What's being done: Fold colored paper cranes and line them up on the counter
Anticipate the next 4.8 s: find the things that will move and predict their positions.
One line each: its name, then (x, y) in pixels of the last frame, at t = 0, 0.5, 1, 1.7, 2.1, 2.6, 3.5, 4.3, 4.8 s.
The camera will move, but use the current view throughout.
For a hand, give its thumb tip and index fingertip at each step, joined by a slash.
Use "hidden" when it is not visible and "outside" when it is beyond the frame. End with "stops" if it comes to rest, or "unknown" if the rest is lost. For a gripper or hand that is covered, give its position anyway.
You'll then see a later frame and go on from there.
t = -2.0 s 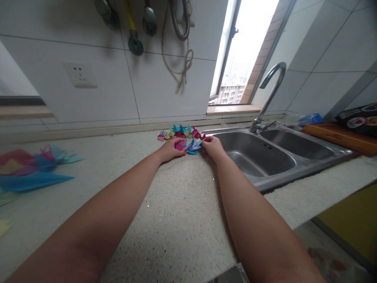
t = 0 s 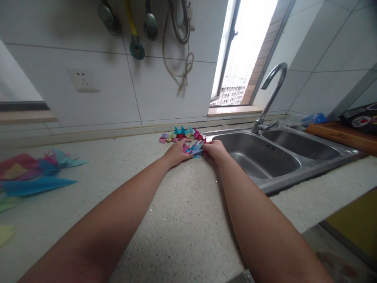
bunch of pink, blue and red paper cranes: (194, 148) (193, 147) (194, 148) (193, 145) (194, 146) (193, 146) (205, 145) (203, 146) (199, 149)
left hand: (194, 157)/(192, 142) (193, 154)/(192, 142) (196, 156)/(192, 144) (193, 152)/(190, 142) (193, 153)/(190, 142) (196, 154)/(192, 144) (207, 152)/(204, 144) (208, 150)/(201, 137) (187, 158)/(184, 144)
right hand: (199, 145)/(202, 146) (199, 143)/(202, 144) (199, 144)/(204, 144) (201, 139)/(201, 142) (200, 142)/(202, 143) (199, 141)/(204, 137) (212, 142)/(216, 139) (213, 140)/(215, 141) (217, 138)/(217, 139)

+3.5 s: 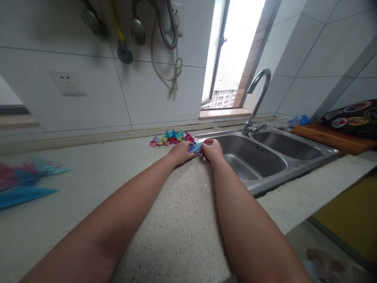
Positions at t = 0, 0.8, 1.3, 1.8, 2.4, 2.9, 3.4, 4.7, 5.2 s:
bunch of pink, blue and red paper cranes: (196, 148) (194, 149) (190, 152) (190, 150) (186, 151) stops
left hand: (197, 155)/(194, 147) (197, 153)/(191, 140) (177, 161)/(174, 147) (181, 160)/(178, 149) (180, 158)/(179, 148) (179, 156)/(179, 149) (180, 156)/(178, 149) (179, 160)/(180, 152) (182, 160)/(181, 154)
right hand: (202, 145)/(206, 142) (204, 143)/(206, 144) (207, 141)/(207, 142) (209, 142)/(208, 142) (203, 140)/(202, 139) (197, 140)/(197, 140) (193, 146)/(194, 147) (194, 150)/(194, 151) (193, 151)/(193, 150)

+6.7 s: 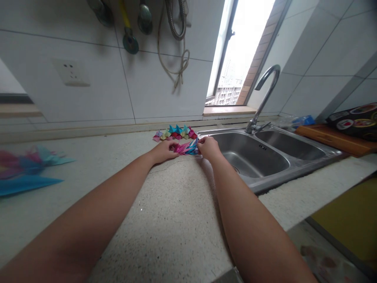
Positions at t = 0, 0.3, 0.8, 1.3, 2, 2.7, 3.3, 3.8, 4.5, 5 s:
left hand: (180, 155)/(182, 148) (181, 155)/(182, 146) (180, 154)/(180, 146) (181, 155)/(180, 144) (180, 153)/(179, 144) (183, 155)/(181, 140) (185, 153)/(181, 135) (186, 153)/(183, 137) stops
right hand: (198, 145)/(197, 144) (198, 144)/(197, 144) (220, 136)/(218, 135) (213, 142)/(212, 137) (212, 142)/(214, 139) (208, 143)/(208, 141) (201, 143)/(200, 140) unknown

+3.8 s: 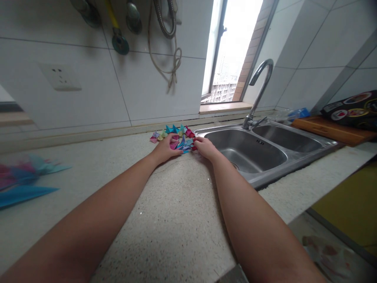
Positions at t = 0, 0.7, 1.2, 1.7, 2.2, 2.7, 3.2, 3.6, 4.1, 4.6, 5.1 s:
left hand: (184, 153)/(180, 137) (183, 151)/(181, 139) (181, 149)/(178, 138) (182, 154)/(183, 141) (184, 154)/(186, 142) (186, 154)/(186, 141) (186, 154)/(187, 143) (187, 154)/(186, 143) (187, 153)/(186, 142) (188, 156)/(187, 144) (191, 155)/(189, 148)

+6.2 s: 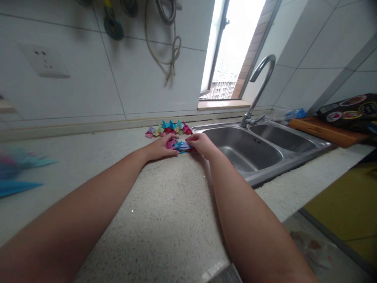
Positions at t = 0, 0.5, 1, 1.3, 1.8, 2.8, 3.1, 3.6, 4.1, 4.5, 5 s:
left hand: (179, 154)/(179, 139) (179, 152)/(177, 141) (179, 147)/(177, 144) (182, 150)/(180, 143) (186, 150)/(184, 144) (188, 153)/(186, 147) (188, 153)/(186, 146) (187, 153)/(186, 143) (185, 153)/(185, 139) (168, 148)/(169, 134) (170, 154)/(170, 147)
right hand: (188, 143)/(185, 141) (188, 143)/(186, 141) (188, 144)/(185, 142) (187, 144)/(185, 142) (186, 144)/(188, 141) (188, 146)/(191, 144) (189, 146)/(193, 142) (189, 144)/(190, 143) (201, 131)/(199, 137) (201, 136)/(201, 141) (196, 142)/(196, 143)

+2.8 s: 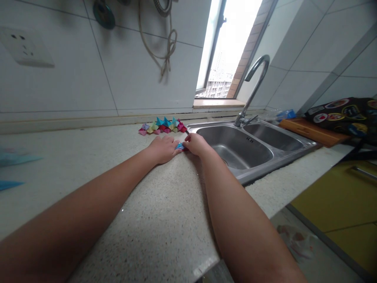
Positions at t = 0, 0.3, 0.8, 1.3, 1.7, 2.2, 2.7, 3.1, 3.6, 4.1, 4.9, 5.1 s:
left hand: (183, 151)/(180, 145) (182, 151)/(181, 144) (181, 150)/(181, 141) (179, 151)/(179, 136) (162, 145)/(163, 131) (164, 152)/(164, 144) (170, 149)/(168, 140) (172, 149)/(169, 142) (171, 148)/(167, 139) (153, 130)/(153, 137) (171, 153)/(167, 136) (170, 155)/(167, 135)
right hand: (183, 144)/(186, 142) (184, 143)/(188, 139) (184, 142)/(185, 140) (196, 129)/(194, 135) (196, 134)/(196, 139) (191, 139)/(191, 141) (194, 132)/(193, 130) (197, 135)/(195, 134) (197, 136)/(196, 137) (207, 132)/(205, 132) (193, 135)/(194, 138) (185, 137)/(187, 139)

